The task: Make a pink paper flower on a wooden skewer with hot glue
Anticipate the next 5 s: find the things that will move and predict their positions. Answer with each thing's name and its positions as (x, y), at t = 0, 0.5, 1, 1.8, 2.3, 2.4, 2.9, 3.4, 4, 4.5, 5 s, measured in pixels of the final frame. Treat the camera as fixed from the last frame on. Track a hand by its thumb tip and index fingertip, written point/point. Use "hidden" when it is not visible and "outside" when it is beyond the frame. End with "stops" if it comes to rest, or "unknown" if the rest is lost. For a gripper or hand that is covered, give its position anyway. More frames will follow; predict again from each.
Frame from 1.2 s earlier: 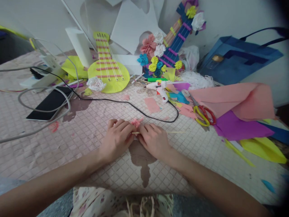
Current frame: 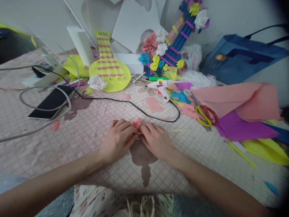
pink paper flower: (137, 124) (138, 126) (138, 126) (138, 127) (137, 128) (137, 128) (136, 129) (136, 130) (135, 130) stops
wooden skewer: (163, 131) (162, 134) (160, 134) (159, 134) (157, 135) (157, 135) (157, 135) (158, 136) (157, 137) (157, 140) (159, 140)
left hand: (137, 134)/(137, 135) (136, 134)/(137, 135) (135, 134)/(136, 135) (136, 135)/(137, 134) (135, 135)/(135, 134) (135, 135)/(135, 134) (135, 135)/(134, 135) (135, 135)/(133, 137) stops
right hand: (142, 133)/(142, 132) (141, 135)/(139, 137) (141, 135)/(140, 137) (141, 136)/(139, 137) (141, 136)/(139, 136) (142, 136)/(140, 138) (141, 136)/(140, 137) (141, 137)/(139, 138) (143, 138)/(143, 137) (146, 139)/(145, 142) (159, 141)/(157, 143)

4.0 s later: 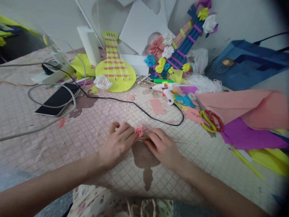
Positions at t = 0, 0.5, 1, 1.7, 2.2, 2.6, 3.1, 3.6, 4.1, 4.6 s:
pink paper flower: (139, 131) (139, 132) (137, 131) (135, 129) (134, 128) (133, 127) stops
wooden skewer: (161, 140) (161, 143) (163, 143) (197, 123) (198, 124) (191, 124) stops
white hot glue gun: (165, 89) (165, 89) (165, 89) (165, 89) (165, 89) (165, 89) (166, 88) (174, 128) (156, 141) (155, 141)
left hand: (138, 137)/(135, 139) (138, 138)/(135, 140) (136, 138)/(135, 138) (132, 134)/(131, 135) (132, 133)/(131, 134) (131, 132)/(130, 134) (129, 133)/(129, 134) stops
right hand: (147, 140)/(146, 139) (149, 141)/(149, 144) (162, 144)/(161, 146) (193, 122)/(192, 123) (198, 124)/(196, 124) (182, 104)/(184, 104) (164, 96)/(166, 96) (170, 138)/(174, 136) (159, 147)/(159, 146) (158, 146)/(157, 146)

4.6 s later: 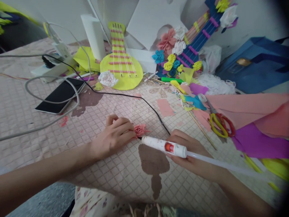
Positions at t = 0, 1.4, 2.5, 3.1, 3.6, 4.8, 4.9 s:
pink paper flower: (139, 130) (139, 129) (139, 127) (138, 127) (139, 127) (152, 118) (152, 119)
white hot glue gun: (165, 146) (163, 144) (177, 140) (186, 95) (173, 86) (176, 86) (176, 86)
left hand: (134, 136)/(136, 137) (135, 136)/(136, 137) (140, 131)/(137, 124) (137, 130)/(137, 123) (138, 132)/(136, 123) (152, 126)/(149, 114) (153, 126)/(150, 115)
right hand: (169, 153)/(167, 152) (167, 149)/(170, 151) (175, 146)/(181, 148) (183, 104)/(183, 103) (173, 95)/(174, 93) (152, 128)/(154, 108) (152, 128)/(154, 108)

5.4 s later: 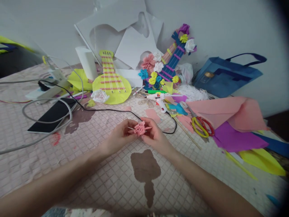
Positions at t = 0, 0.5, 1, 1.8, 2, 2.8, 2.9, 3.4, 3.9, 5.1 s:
pink paper flower: (140, 129) (139, 128) (138, 128) (134, 125) (133, 126) (131, 124) (131, 124) (130, 124) (131, 123) (136, 130)
left hand: (141, 135)/(139, 127) (141, 134)/(139, 127) (140, 134)/(137, 126) (135, 131)/(132, 122) (134, 131)/(131, 123) (132, 129)/(129, 122) (132, 129)/(129, 122) (132, 130)/(129, 121) (131, 130)/(129, 121) (136, 136)/(135, 127)
right hand: (141, 136)/(140, 120) (140, 136)/(140, 120) (141, 134)/(142, 119) (149, 123)/(146, 123) (147, 125)/(144, 126) (143, 133)/(139, 134) (141, 137)/(137, 138) (140, 139)/(136, 140) (165, 118)/(162, 116) (155, 124)/(153, 122)

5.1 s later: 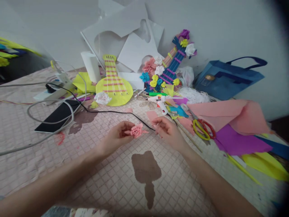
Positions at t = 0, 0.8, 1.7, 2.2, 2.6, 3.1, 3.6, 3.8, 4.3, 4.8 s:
right hand: (155, 126)/(153, 123) (146, 132)/(144, 125) (151, 126)/(146, 125) (148, 129)/(144, 126) (144, 134)/(142, 127) stops

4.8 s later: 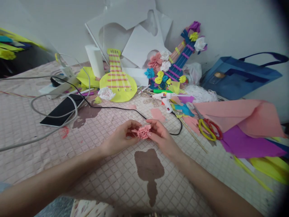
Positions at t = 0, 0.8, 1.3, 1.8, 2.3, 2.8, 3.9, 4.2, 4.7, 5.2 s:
pink paper flower: (144, 132) (141, 141) (142, 142) (138, 141) (138, 141) (138, 139) stops
wooden skewer: (194, 137) (194, 137) (194, 137) (194, 136) (195, 136) (186, 126) (158, 147) (158, 147) (161, 149) (161, 149)
left hand: (144, 139)/(142, 129) (143, 132)/(141, 131) (141, 135)/(140, 133) (135, 134)/(135, 135) (135, 135)/(135, 136) (134, 134)/(133, 135) (128, 133)/(128, 132) (132, 149)/(136, 145) (136, 149)/(139, 147) (136, 149)/(139, 148)
right hand: (147, 133)/(147, 123) (145, 140)/(143, 126) (146, 135)/(143, 127) (180, 121)/(179, 122) (189, 128)/(190, 128) (187, 130)/(182, 128) (148, 149)/(144, 149) (149, 150)/(147, 151) stops

